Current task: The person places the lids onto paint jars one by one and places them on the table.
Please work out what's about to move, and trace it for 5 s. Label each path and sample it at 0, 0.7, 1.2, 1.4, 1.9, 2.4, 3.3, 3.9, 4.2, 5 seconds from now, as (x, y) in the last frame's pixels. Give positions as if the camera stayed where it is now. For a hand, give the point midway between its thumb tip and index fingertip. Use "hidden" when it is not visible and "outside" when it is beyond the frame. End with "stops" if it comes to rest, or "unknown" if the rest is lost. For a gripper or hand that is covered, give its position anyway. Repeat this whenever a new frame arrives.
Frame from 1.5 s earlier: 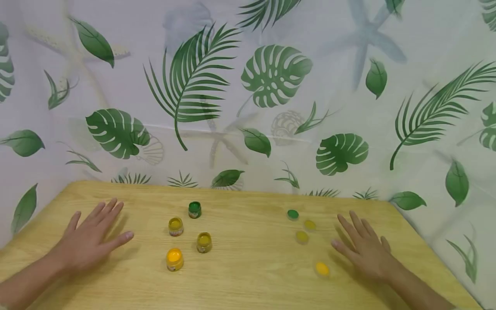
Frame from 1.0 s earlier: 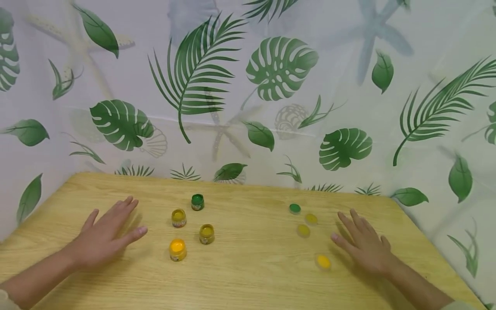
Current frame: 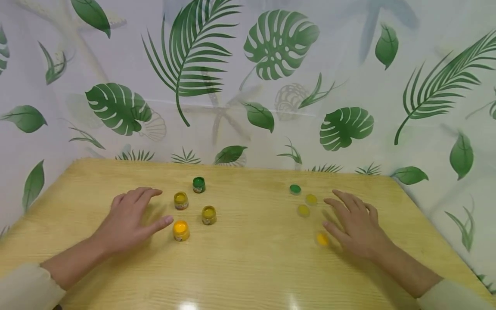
bright yellow paint jar: (181, 230) (181, 230) (181, 230) (181, 230) (181, 230) (179, 232) (178, 230) (179, 232) (185, 235) (207, 238)
bright yellow jar lid: (322, 239) (322, 239) (322, 239) (322, 239) (322, 239) (322, 239) (322, 240) (314, 237) (307, 238) (279, 239)
left hand: (181, 201) (191, 213) (196, 224) (196, 228) (198, 227) (195, 228) (194, 225) (195, 229) (200, 231) (219, 233)
right hand: (324, 208) (319, 209) (320, 215) (319, 215) (322, 218) (324, 227) (324, 233) (317, 232) (311, 232) (285, 233)

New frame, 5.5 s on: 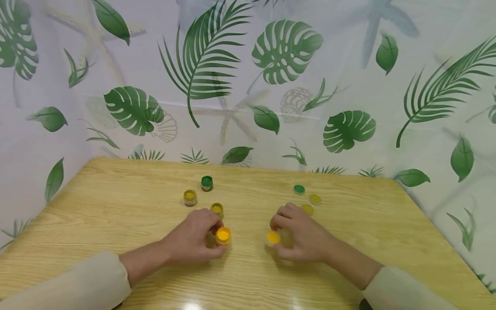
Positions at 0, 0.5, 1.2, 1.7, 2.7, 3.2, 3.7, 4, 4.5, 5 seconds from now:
bright yellow paint jar: (223, 236) (238, 243) (239, 241) (240, 241) (241, 243) (242, 243) (243, 243) (243, 243) (244, 245) (245, 248)
bright yellow jar lid: (273, 238) (265, 239) (257, 237) (255, 236) (242, 239) (243, 240) (244, 240) (244, 239) (245, 243) (246, 246)
left hand: (233, 233) (247, 239) (247, 236) (248, 236) (249, 237) (250, 238) (251, 237) (251, 238) (250, 242) (251, 245)
right hand: (280, 232) (273, 233) (265, 232) (264, 229) (251, 233) (253, 234) (253, 233) (253, 234) (254, 237) (255, 242)

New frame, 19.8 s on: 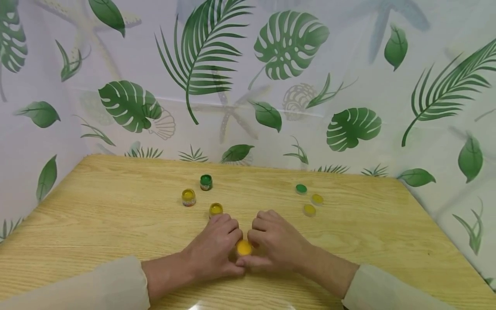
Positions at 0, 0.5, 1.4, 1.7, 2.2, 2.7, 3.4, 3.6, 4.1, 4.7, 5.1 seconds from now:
bright yellow paint jar: (243, 250) (243, 250) (245, 250) (244, 249) (244, 250) (245, 252) (244, 250) (244, 250) (245, 253) (240, 250) (223, 248)
bright yellow jar lid: (244, 248) (244, 247) (246, 249) (244, 247) (245, 248) (246, 250) (244, 248) (245, 247) (245, 252) (241, 248) (224, 245)
left hand: (251, 247) (250, 244) (252, 247) (252, 244) (251, 246) (252, 248) (251, 246) (251, 246) (252, 250) (247, 247) (233, 241)
right hand: (255, 246) (252, 241) (254, 245) (251, 240) (254, 242) (256, 245) (253, 241) (253, 243) (253, 246) (251, 241) (256, 233)

